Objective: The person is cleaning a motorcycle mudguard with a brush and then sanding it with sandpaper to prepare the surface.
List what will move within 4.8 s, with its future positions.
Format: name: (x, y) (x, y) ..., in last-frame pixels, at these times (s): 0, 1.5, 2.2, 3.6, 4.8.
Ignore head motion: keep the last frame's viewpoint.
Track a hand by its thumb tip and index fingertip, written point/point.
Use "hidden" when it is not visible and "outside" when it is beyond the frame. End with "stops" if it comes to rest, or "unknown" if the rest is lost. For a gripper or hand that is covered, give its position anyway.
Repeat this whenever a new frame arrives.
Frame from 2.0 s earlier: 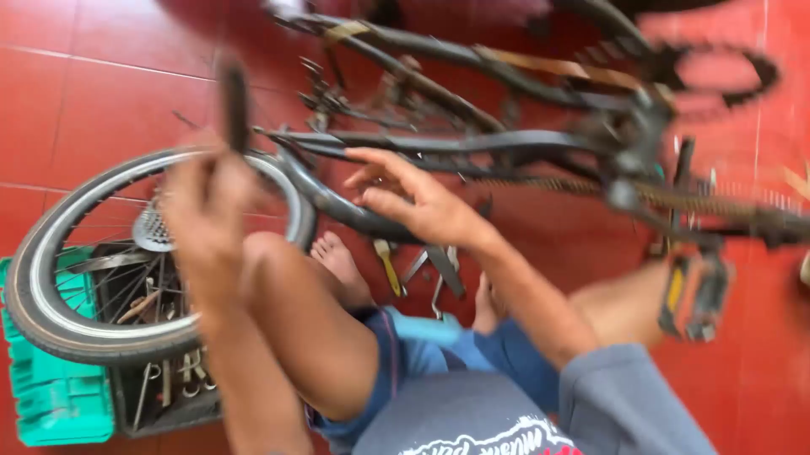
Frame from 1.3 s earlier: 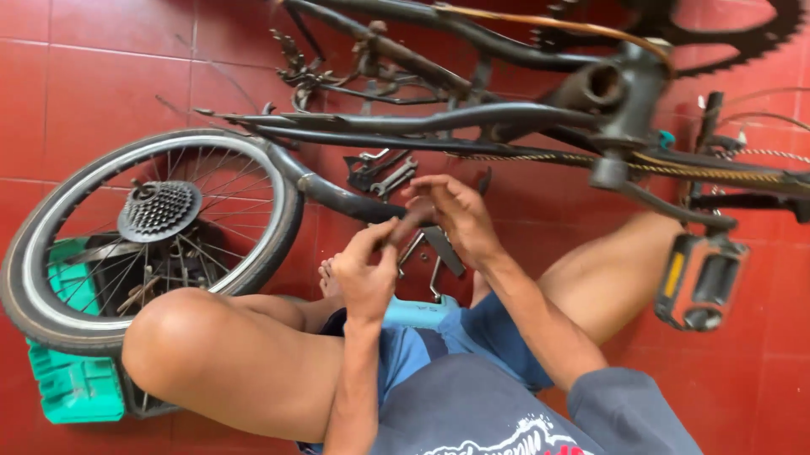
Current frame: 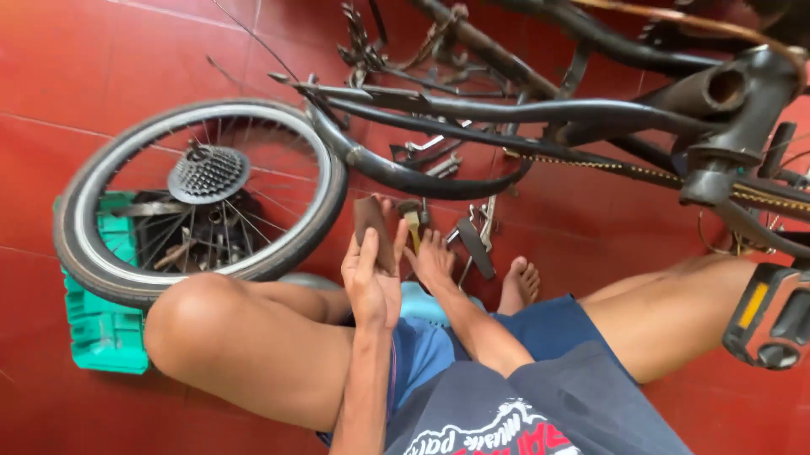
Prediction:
brown folded sandpaper: (372, 227) (450, 202) (438, 204) (451, 196) (447, 206)
yellow-handled brush: (413, 225) (517, 225) (548, 236) (509, 225) (503, 210)
left hand: (371, 227)/(372, 204) (453, 212)/(454, 215) (439, 197)/(437, 198) (462, 205)/(457, 204) (435, 203)/(443, 199)
right hand: (406, 250)/(428, 234) (502, 206)/(489, 208) (545, 209)/(523, 207) (477, 210)/(483, 203) (458, 207)/(465, 203)

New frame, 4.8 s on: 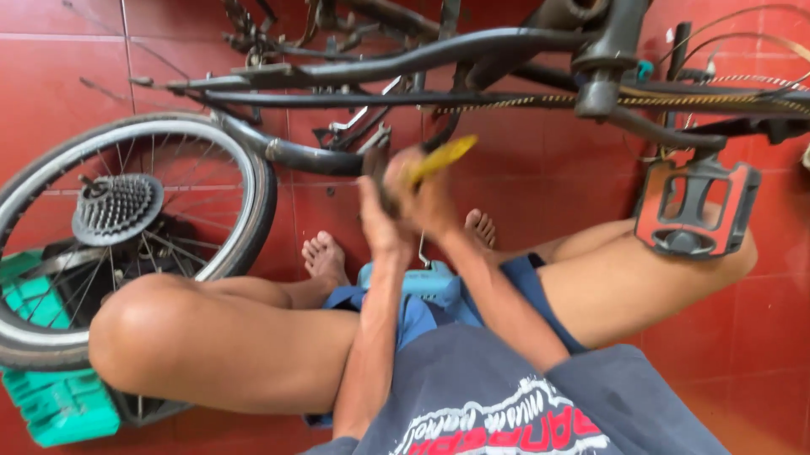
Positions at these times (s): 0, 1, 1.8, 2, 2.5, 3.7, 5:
brown folded sandpaper: (377, 174) (366, 175) (389, 167) (385, 175) (393, 178) (246, 211) (248, 202)
yellow-handled brush: (430, 164) (415, 193) (435, 151) (430, 169) (430, 160) (366, 221) (368, 209)
black curved mudguard: (334, 162) (334, 162) (334, 162) (334, 162) (334, 162) (334, 162) (351, 176)
left hand: (362, 174)/(373, 169) (341, 173)/(378, 171) (393, 180)/(403, 169) (379, 190)/(393, 185) (384, 189)/(397, 178) (244, 228)/(238, 212) (247, 206)/(248, 206)
right hand: (385, 172)/(393, 166) (379, 203)/(376, 194) (400, 150)/(401, 142) (393, 171)/(393, 169) (400, 163)/(398, 157) (383, 231)/(384, 210) (420, 152)/(451, 165)

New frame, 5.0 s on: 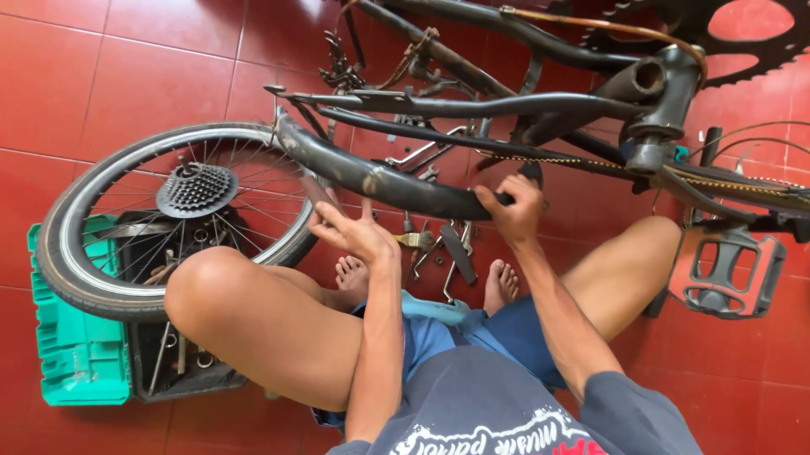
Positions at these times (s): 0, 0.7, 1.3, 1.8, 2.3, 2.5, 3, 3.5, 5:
brown folded sandpaper: (319, 197) (134, 144) (421, 212) (437, 183) (448, 189) (469, 193) (580, 225) (585, 263) (567, 271)
black curved mudguard: (411, 193) (393, 359) (575, 365) (549, 237) (558, 224) (549, 228) (612, 219) (558, 225) (509, 227)
left hand: (318, 200)/(317, 201) (178, 132)/(145, 133) (422, 249)/(417, 246) (439, 200)/(434, 197) (449, 193)/(445, 193) (457, 201)/(463, 199) (565, 215)/(553, 237) (509, 195)/(514, 191) (545, 237)/(535, 212)
right hand: (472, 188)/(497, 206) (604, 346)/(595, 358) (720, 405)/(694, 414) (668, 229)/(640, 248) (651, 257)/(667, 234) (650, 264)/(673, 244) (602, 256)/(602, 215) (600, 245)/(605, 231) (555, 253)/(559, 252)

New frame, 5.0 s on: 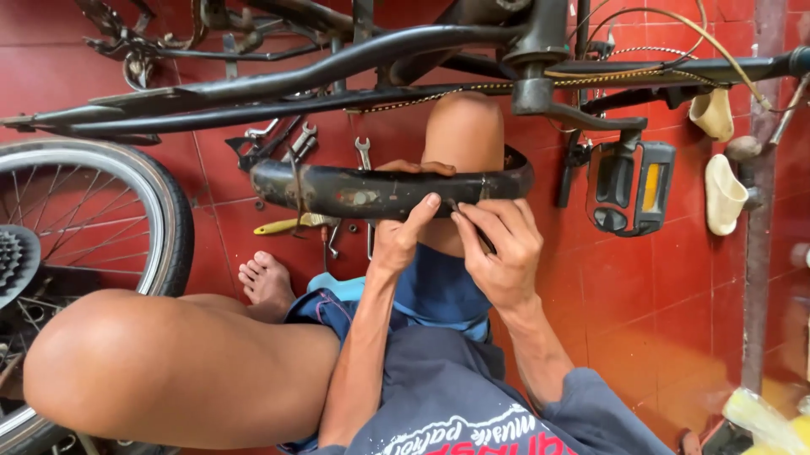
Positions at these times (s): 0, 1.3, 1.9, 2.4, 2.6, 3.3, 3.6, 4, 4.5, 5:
right hand: (456, 209)/(459, 207) (452, 207)/(453, 207) (454, 206)/(456, 208) (456, 205)/(458, 205) (456, 203)/(457, 203) (487, 223)/(486, 212) (454, 222)/(454, 211) stops

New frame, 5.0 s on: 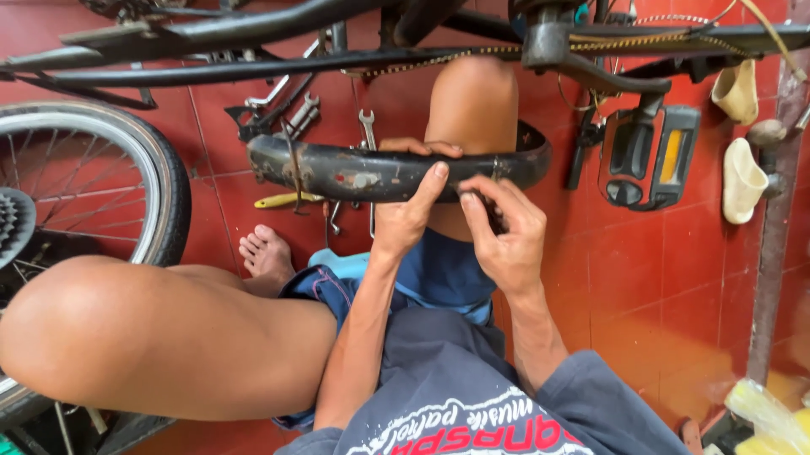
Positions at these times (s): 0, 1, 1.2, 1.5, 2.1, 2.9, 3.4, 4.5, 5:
brown folded sandpaper: (491, 210) (490, 211) (490, 209) (491, 211) (491, 216) (465, 227) (469, 253) (529, 215) (500, 204)
right hand: (465, 197)/(460, 188) (465, 193)/(459, 186) (465, 191)/(457, 184) (466, 193)/(459, 186) (470, 194)/(464, 187) (464, 228)/(455, 166) (450, 239)/(434, 200) (538, 192)/(525, 190) (482, 195)/(483, 180)

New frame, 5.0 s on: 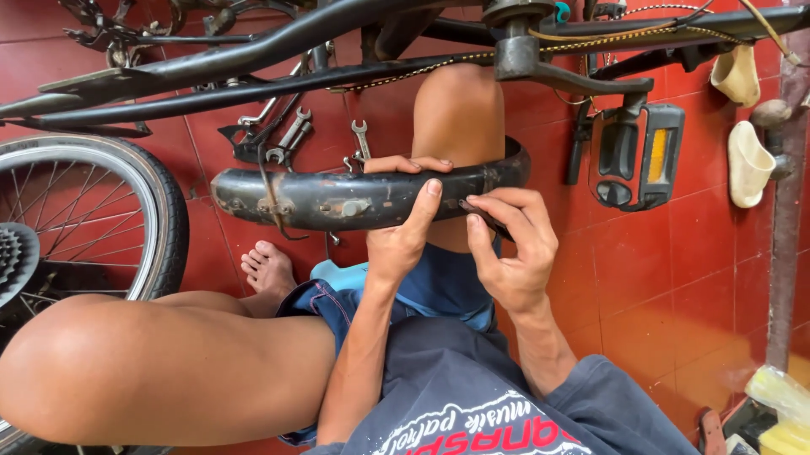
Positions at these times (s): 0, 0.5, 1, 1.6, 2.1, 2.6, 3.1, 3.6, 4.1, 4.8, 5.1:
brown folded sandpaper: (489, 220) (482, 220) (480, 216) (475, 221) (473, 219) (483, 223) (487, 230) (479, 224) (442, 156) (403, 92) (371, 39)
black curved mudguard: (380, 200) (378, 200) (377, 199) (376, 204) (377, 202) (379, 209) (373, 213) (368, 212) (319, 166) (242, 114) (185, 146)
left hand: (441, 183)/(417, 175) (441, 181)/(418, 175) (441, 182)/(418, 174) (440, 186)/(415, 178) (441, 188)/(416, 177) (440, 188)/(416, 179) (445, 191)/(422, 182) (442, 194)/(418, 187) (307, 131)/(318, 106) (158, 50)/(169, 41) (227, 75)/(166, 61)
right hand: (470, 211)/(470, 197) (467, 211)/(468, 201) (468, 208)/(467, 200) (462, 210)/(460, 204) (466, 213)/(463, 207) (476, 221)/(477, 215) (479, 229)/(478, 223) (478, 226)/(476, 224) (462, 154)/(447, 144) (239, 20)/(204, 32) (379, 20)/(368, 15)

